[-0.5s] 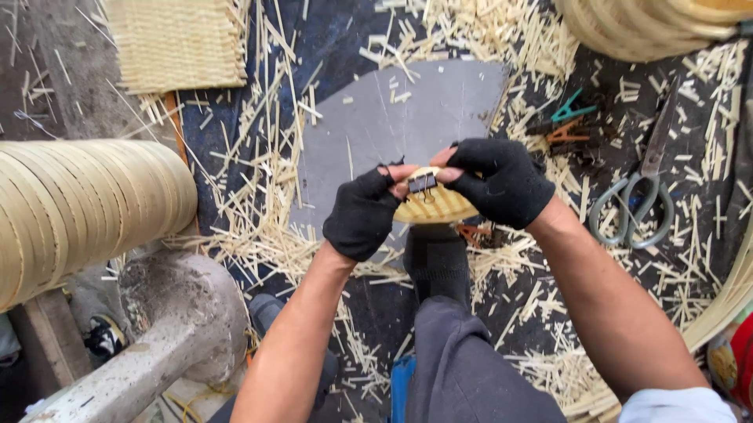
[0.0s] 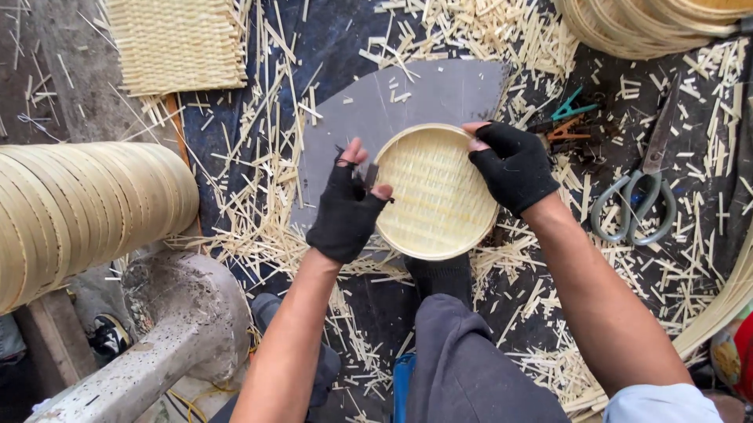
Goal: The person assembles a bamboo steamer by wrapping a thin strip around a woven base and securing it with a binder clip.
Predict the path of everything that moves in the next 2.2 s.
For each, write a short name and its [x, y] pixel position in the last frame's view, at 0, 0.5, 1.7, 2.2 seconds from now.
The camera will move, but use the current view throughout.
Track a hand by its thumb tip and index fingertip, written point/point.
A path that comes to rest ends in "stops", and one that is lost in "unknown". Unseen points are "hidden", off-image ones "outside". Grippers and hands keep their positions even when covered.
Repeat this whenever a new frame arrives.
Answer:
round woven bamboo steamer tray: [433, 192] [430, 209] [421, 236] [420, 232]
black binder clip: [369, 176] hidden [392, 283] [391, 278]
left hand: [380, 179]/[357, 143] [401, 197]/[383, 176] [390, 207]/[388, 193] [374, 200]/[377, 196]
right hand: [473, 143]/[470, 125] [451, 163]/[447, 150] [439, 194]/[426, 183] [439, 186]/[434, 170]

